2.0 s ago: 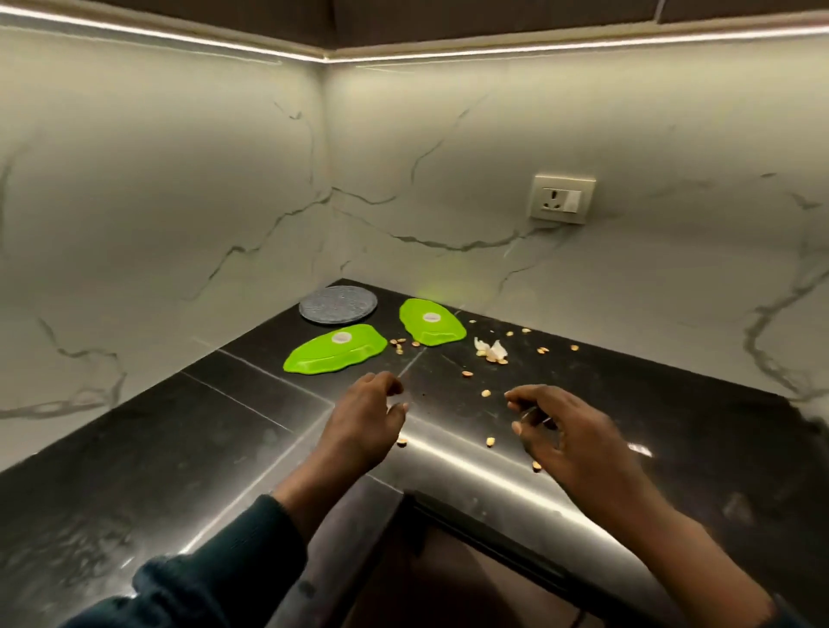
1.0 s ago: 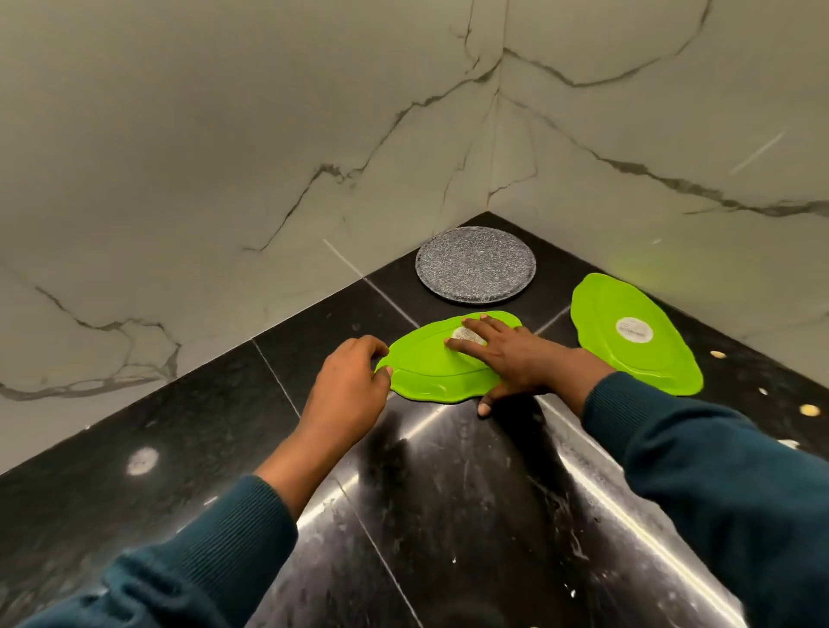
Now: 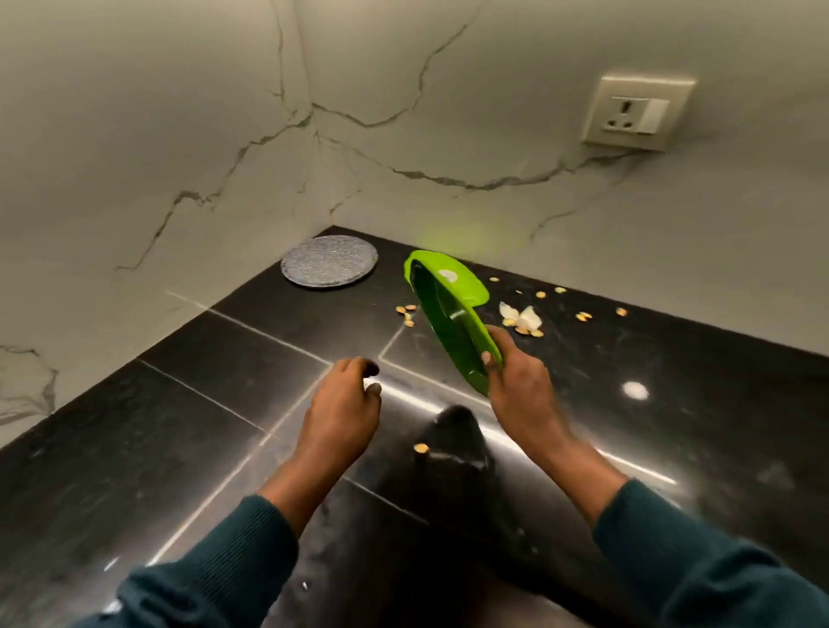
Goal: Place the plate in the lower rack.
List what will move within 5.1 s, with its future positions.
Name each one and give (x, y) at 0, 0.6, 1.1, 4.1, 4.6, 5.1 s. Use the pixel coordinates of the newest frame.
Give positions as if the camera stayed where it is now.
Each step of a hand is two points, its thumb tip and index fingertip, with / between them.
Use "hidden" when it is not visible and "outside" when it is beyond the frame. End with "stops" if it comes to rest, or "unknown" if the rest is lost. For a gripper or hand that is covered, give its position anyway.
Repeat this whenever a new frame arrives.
green leaf-shaped plate: (453, 324) outside hidden hidden hidden hidden
left hand: (376, 379)/(377, 361) outside outside unknown
right hand: (489, 358)/(476, 328) outside unknown

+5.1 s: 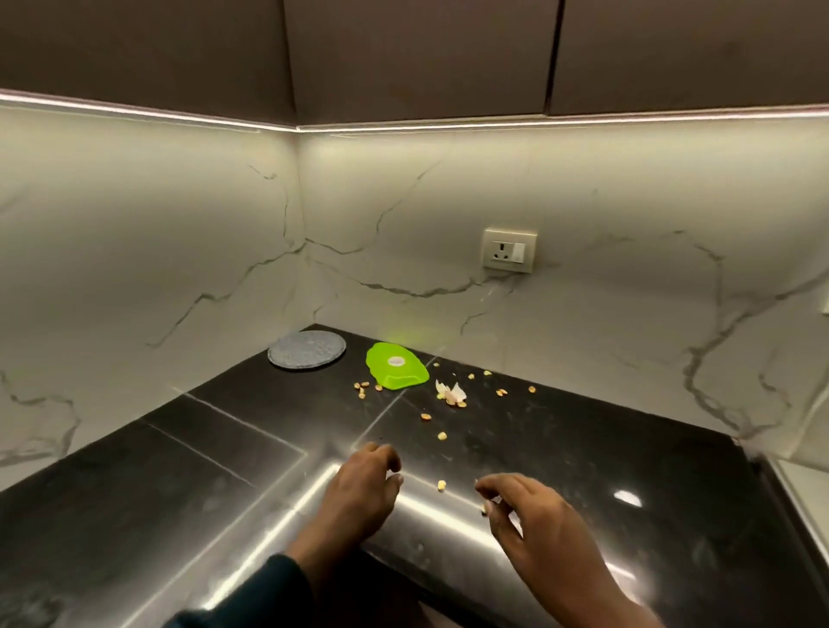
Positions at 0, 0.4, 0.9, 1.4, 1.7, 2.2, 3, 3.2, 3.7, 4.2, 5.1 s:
green leaf-shaped plate: (396, 365) (396, 365) (396, 365) (397, 367) (404, 349) (412, 343) outside outside hidden hidden hidden
left hand: (402, 469)/(401, 462) (350, 409)/(350, 405) (342, 371)/(341, 371) (341, 370)/(342, 372) (338, 365)/(340, 366) (353, 377)/(355, 377) (626, 593)/(625, 589) outside outside unknown
right hand: (486, 509)/(474, 496) (415, 403)/(416, 404) (377, 362)/(394, 353) (369, 384)/(393, 355) (407, 350)/(402, 340) (430, 360)/(421, 336) outside outside unknown

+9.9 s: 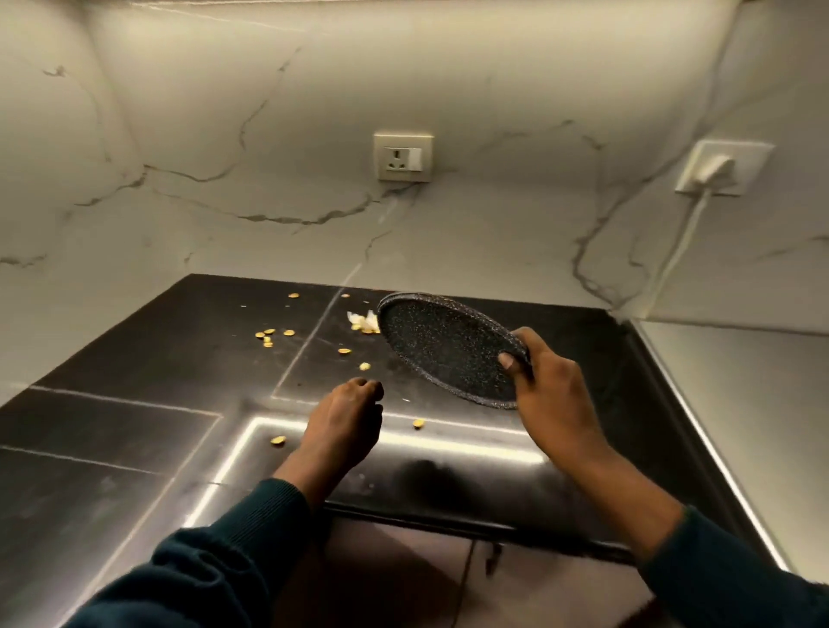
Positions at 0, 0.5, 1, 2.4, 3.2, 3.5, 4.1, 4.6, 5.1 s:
grey speckled plate: (453, 350) outside outside outside outside stops
left hand: (380, 400)/(379, 393) (730, 598)/(726, 597) outside outside outside outside outside outside outside
right hand: (503, 355)/(501, 349) outside outside outside outside outside outside outside outside

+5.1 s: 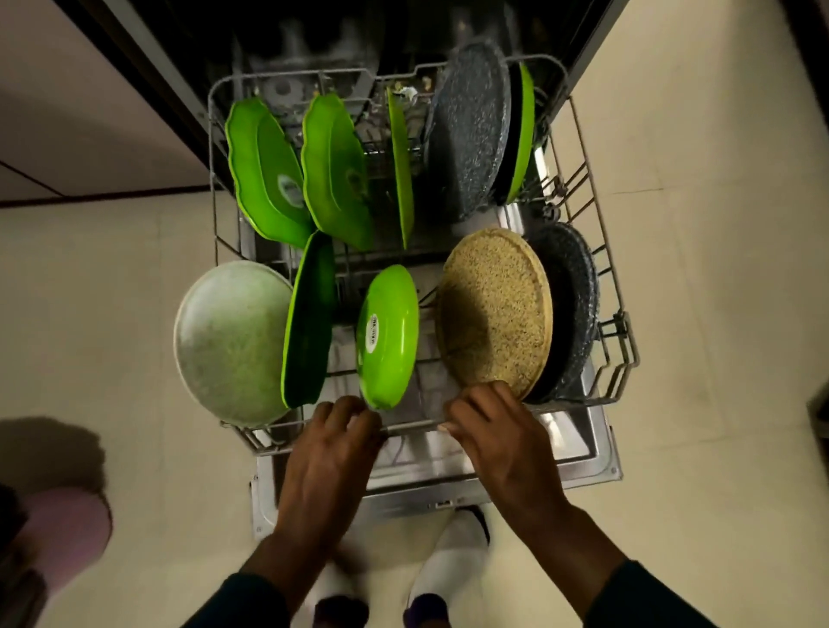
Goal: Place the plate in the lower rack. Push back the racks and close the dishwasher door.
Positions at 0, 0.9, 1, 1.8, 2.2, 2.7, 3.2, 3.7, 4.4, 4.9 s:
green leaf-shaped plate: (337, 171) (324, 56) (321, 37) outside hidden hidden hidden hidden hidden hidden
green leaf-shaped plate: (400, 167) (385, 49) (382, 34) hidden hidden hidden hidden hidden hidden hidden
grey speckled plate: (468, 129) (449, 13) (442, 2) hidden hidden hidden hidden hidden hidden hidden
lower dishwasher wire rack: (417, 253) (395, 119) (392, 94) (378, 21) outside (395, 218) (395, 218) (395, 218) (395, 218) hidden
steel dishwasher door: (427, 401) (427, 401) (427, 401) (427, 401) (427, 401) (427, 401) (427, 401) (426, 369) (434, 364) outside
left hand: (380, 443)/(376, 431) (404, 245)/(403, 254) (396, 210)/(395, 221) (378, 54)/(377, 47) (373, 9)/outside (375, 43)/(372, 18) (397, 428)/(392, 402) (405, 528)/(415, 466) (393, 572)/(425, 488) unknown
right hand: (446, 420)/(450, 415) (460, 246)/(457, 249) (453, 213)/(450, 213) (431, 59)/(426, 55) (430, 11)/(423, 29) (434, 74)/(426, 35) (436, 438)/(436, 410) (464, 509)/(455, 458) (495, 557)/(479, 479) unknown

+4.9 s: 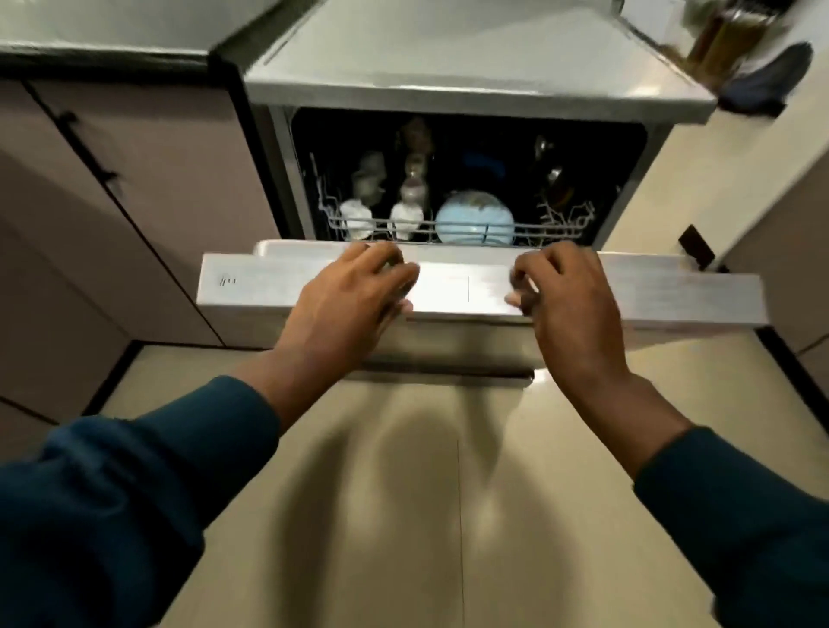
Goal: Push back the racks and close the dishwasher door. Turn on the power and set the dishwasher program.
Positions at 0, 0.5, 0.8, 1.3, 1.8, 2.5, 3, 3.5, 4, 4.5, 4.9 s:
steel dishwasher door: (473, 317) (457, 268) (454, 253) (456, 251) (453, 248) (459, 260) (459, 260) hidden hidden hidden hidden
left hand: (408, 311)/(410, 278) (410, 177)/(408, 167) (414, 146)/(411, 132) (418, 140)/(423, 73) (406, 123)/(415, 91) (424, 90)/(427, 44) (414, 57)/(422, 58) outside outside outside outside
right hand: (517, 297)/(520, 277) (503, 185)/(512, 176) (496, 160)/(507, 142) (497, 146)/(510, 79) (504, 133)/(516, 97) (504, 89)/(491, 66) (498, 54)/(487, 61) outside outside outside outside

